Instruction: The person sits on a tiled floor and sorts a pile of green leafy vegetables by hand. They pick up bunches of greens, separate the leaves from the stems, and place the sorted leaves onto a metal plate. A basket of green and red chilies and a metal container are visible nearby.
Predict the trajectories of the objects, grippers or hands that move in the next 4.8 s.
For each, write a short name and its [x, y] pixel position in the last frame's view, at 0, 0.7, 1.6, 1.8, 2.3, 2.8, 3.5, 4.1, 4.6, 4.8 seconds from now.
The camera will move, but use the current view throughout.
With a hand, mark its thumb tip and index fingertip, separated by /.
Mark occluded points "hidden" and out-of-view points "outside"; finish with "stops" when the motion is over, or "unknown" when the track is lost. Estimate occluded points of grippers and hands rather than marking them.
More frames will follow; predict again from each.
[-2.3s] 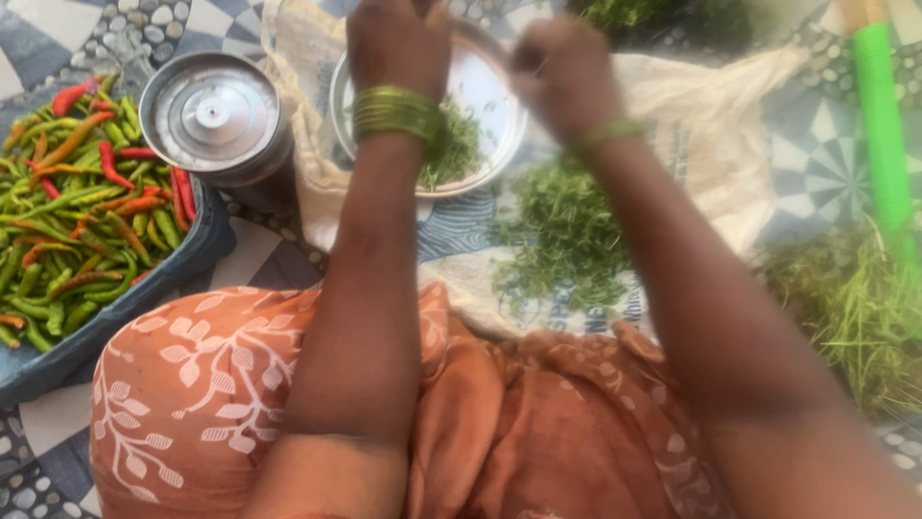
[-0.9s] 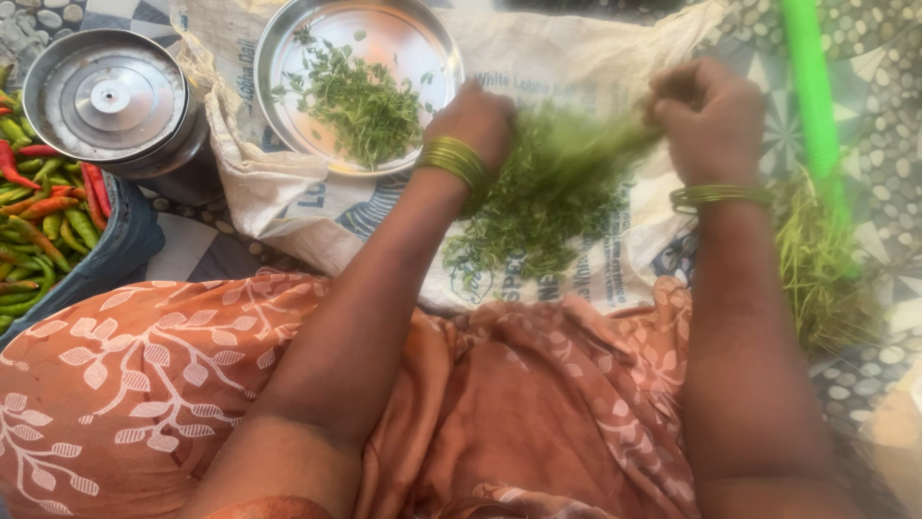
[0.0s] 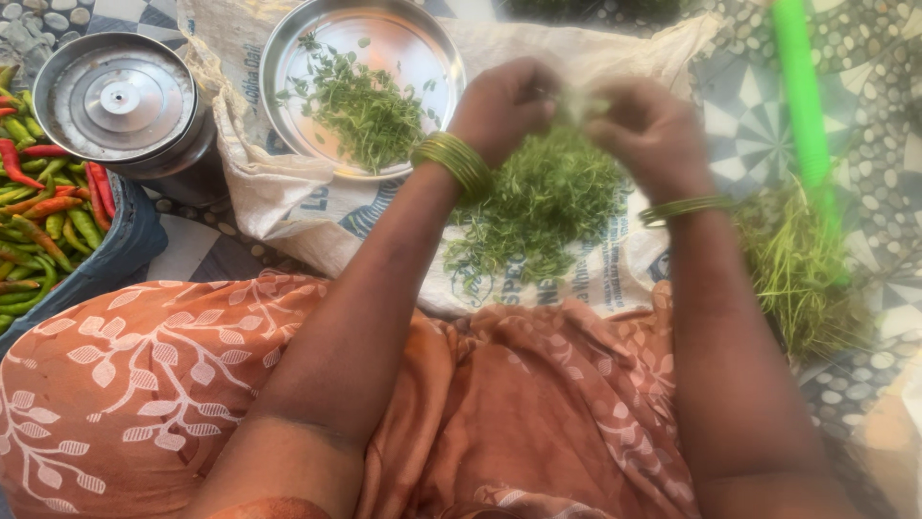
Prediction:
bunch of leafy greens: [572, 115] [585, 122] [587, 128] [584, 134] [564, 140] hidden hidden hidden hidden hidden
left hand: [552, 105]/[557, 102] [577, 147]/[571, 136] [576, 139]/[578, 119] [570, 133]/[562, 139] [560, 129]/[541, 152] [499, 82]/[492, 102] [495, 119]/[493, 114] [543, 143]/[524, 158] [555, 166]/[543, 165] [534, 141]/[515, 164]
right hand: [596, 123]/[596, 109] [605, 111]/[609, 120] [614, 112]/[616, 115] [614, 118]/[616, 121] [579, 129]/[574, 125] [631, 120]/[620, 126] [517, 168]/[529, 184] [567, 146]/[577, 163] [581, 143]/[596, 163] [585, 140]/[585, 155]

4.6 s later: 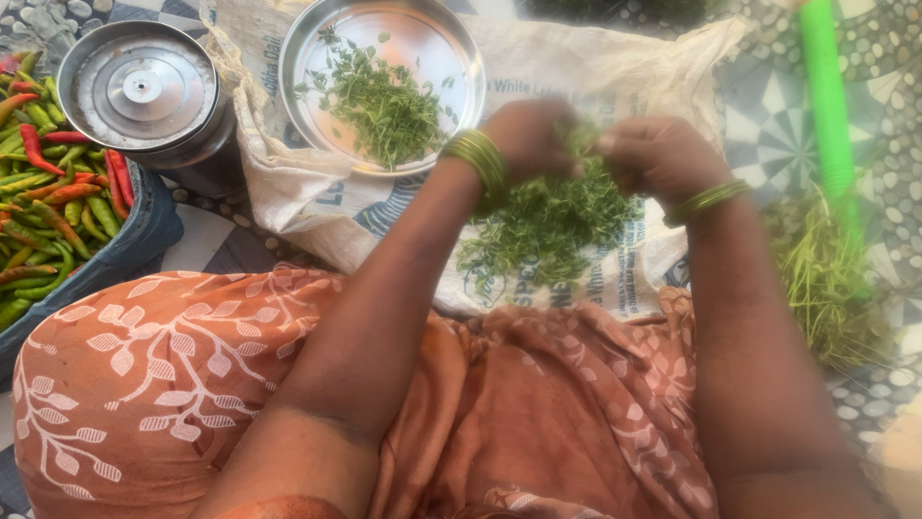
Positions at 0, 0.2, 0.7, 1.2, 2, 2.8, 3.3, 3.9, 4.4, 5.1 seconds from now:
leafy green sprig: hidden hidden hidden hidden hidden [466, 259] [596, 137] [583, 129] hidden hidden
left hand: [573, 165]/[561, 163] [552, 139]/[532, 162] [573, 140]/[570, 140] [573, 120]/[563, 126] [377, 15]/[377, 25] [467, 43]/[467, 30] [587, 128]/[585, 120] [571, 116]/[563, 128] [545, 78]/[539, 82] [598, 91]/[594, 86]
right hand: [601, 142]/[616, 162] [606, 139]/[605, 154] [604, 137]/[605, 155] [597, 138]/[597, 158] [432, 73]/[441, 80] [483, 259]/[479, 250] [594, 151]/[603, 154] [599, 122]/[602, 122] [656, 120]/[669, 121] [592, 112]/[603, 124]

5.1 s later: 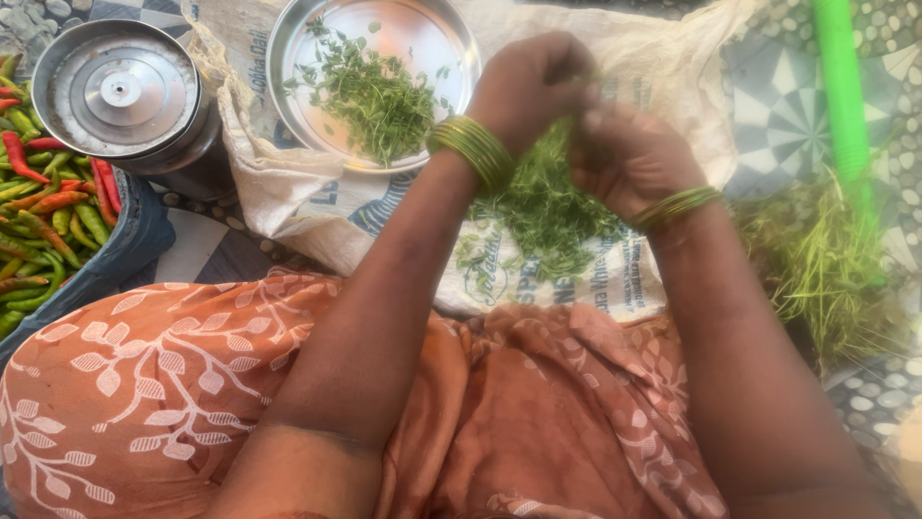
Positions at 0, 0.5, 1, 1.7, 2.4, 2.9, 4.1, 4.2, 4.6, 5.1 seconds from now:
left hand: [589, 89]/[584, 84] [445, 17]/[434, 20] outside [445, 154]/[409, 58] [549, 148]/[511, 116] [569, 174]/[537, 127] [570, 88]/[573, 94] [572, 75]/[572, 81] [566, 71]/[587, 48] [556, 102]/[567, 75]
right hand: [581, 113]/[593, 126] [519, 129]/[528, 140] [464, 44]/[471, 36] [658, 221]/[656, 203] [667, 274]/[667, 269] [632, 304]/[629, 290] [695, 113]/[701, 104] [688, 116]/[689, 115] [670, 131]/[676, 114] [651, 161]/[654, 156]

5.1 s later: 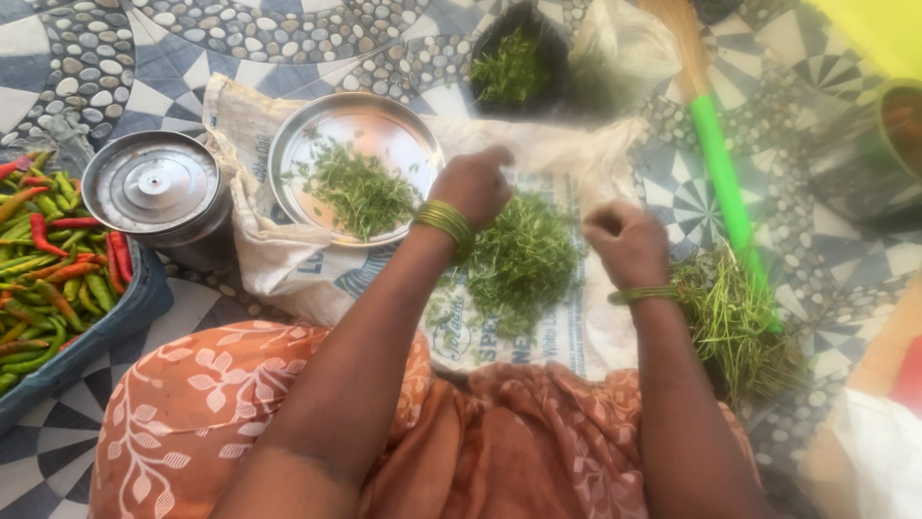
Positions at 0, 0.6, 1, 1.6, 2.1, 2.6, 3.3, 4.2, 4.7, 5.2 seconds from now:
left hand: [500, 188]/[509, 166] [546, 245]/[544, 242] [515, 192]/[515, 200] [553, 246]/[561, 238] [558, 233]/[553, 239] [566, 216]/[561, 226] [533, 187]/[552, 201] [552, 222]/[546, 235] [399, 136]/[411, 129] [479, 158]/[480, 158]
right hand: [584, 239]/[587, 234] [551, 235]/[546, 234] [578, 246]/[581, 241] [565, 258]/[565, 256] [574, 232]/[572, 229] [641, 241]/[645, 246] [523, 228]/[528, 234] [568, 215]/[582, 233] [560, 301]/[581, 302] [532, 250]/[539, 249]

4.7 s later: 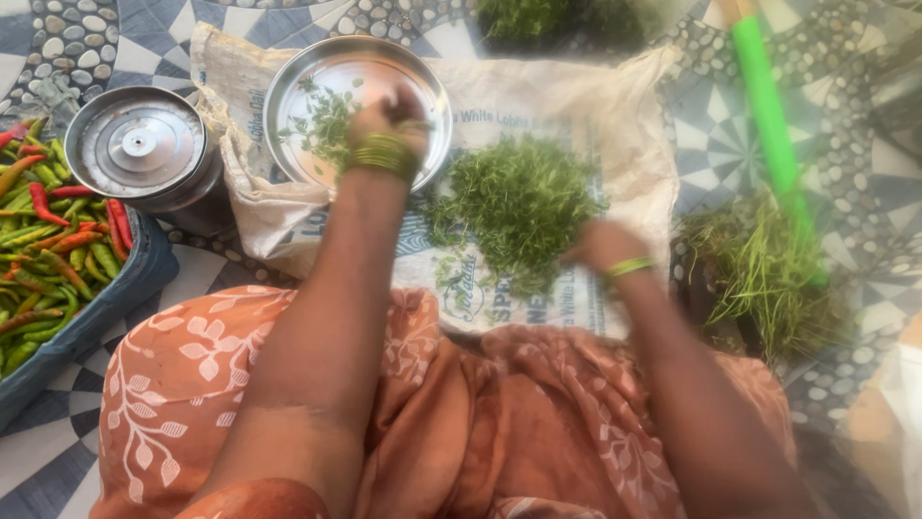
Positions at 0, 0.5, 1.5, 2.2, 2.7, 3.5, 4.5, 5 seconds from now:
left hand: [391, 93]/[403, 85] [477, 113]/[478, 114] [483, 85]/[495, 80] [482, 88]/[501, 66] [492, 89]/[513, 81] [558, 195]/[551, 204] [555, 190]/[554, 200] [557, 171]/[550, 178]
right hand: [567, 262]/[589, 262] [535, 208]/[543, 207] [579, 169]/[590, 175] [645, 141]/[643, 140] [521, 224]/[537, 228] [572, 200]/[577, 202] [569, 184]/[573, 192] [587, 180]/[594, 175]

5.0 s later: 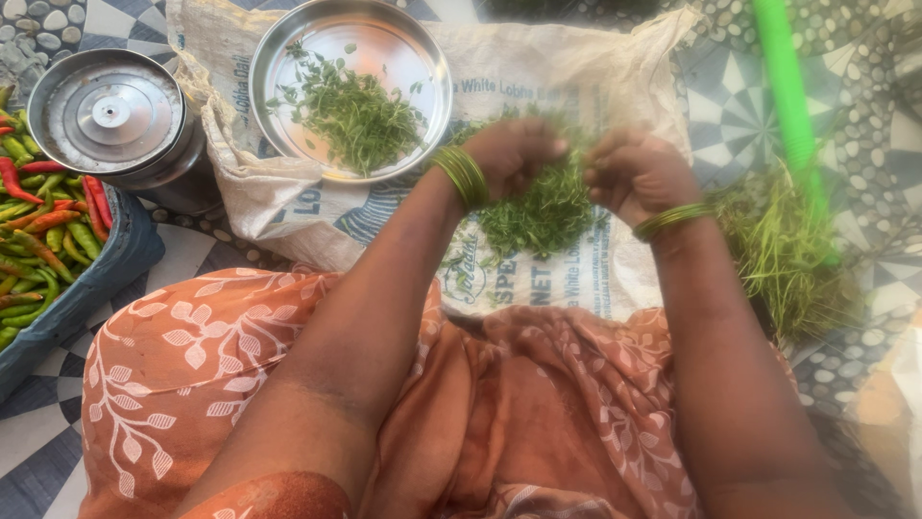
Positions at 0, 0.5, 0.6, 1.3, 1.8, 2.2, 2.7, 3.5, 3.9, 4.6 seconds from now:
bunch of leafy greens: hidden hidden hidden hidden hidden [572, 160] [608, 124] [578, 140] [580, 130] [585, 130]
left hand: [565, 146]/[557, 154] [573, 159]/[560, 165] [572, 162]/[563, 161] [515, 86]/[516, 89] [382, 35]/[374, 41] [490, 70]/[506, 48] [576, 109]/[564, 113] [586, 102]/[582, 103] [579, 89]/[566, 88] [573, 90]/[561, 90]
right hand: [597, 154]/[605, 148] [570, 156]/[583, 154] [568, 158]/[582, 155] [731, 130]/[738, 129] [607, 181]/[621, 165] [590, 164]/[599, 153] [643, 105]/[647, 118] [637, 134]/[642, 121] [609, 132]/[625, 98] [617, 117]/[624, 117]

